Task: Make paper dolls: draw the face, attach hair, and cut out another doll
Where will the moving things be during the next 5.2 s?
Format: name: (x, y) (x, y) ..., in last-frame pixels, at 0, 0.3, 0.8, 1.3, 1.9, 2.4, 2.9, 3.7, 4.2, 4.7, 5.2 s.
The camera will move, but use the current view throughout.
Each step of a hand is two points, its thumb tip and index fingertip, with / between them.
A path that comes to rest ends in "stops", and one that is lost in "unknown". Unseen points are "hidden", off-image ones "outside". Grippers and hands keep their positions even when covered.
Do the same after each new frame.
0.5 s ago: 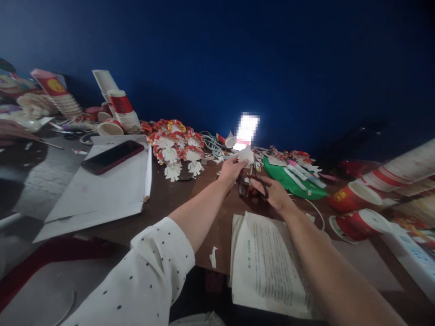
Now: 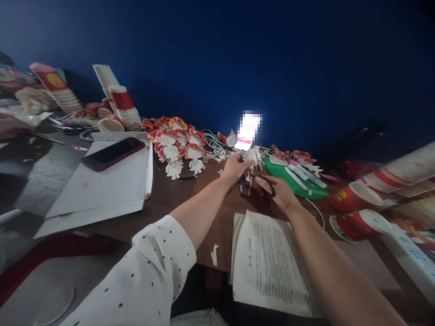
right hand: (255, 178)/(251, 177) (255, 178)/(251, 177) (254, 179)/(250, 177) (254, 180)/(250, 178) (253, 180)/(250, 178) (253, 177)/(249, 176) (254, 176)/(250, 178) (253, 177)/(250, 178) (253, 177)/(252, 183) (254, 176)/(256, 189) (252, 176)/(254, 187)

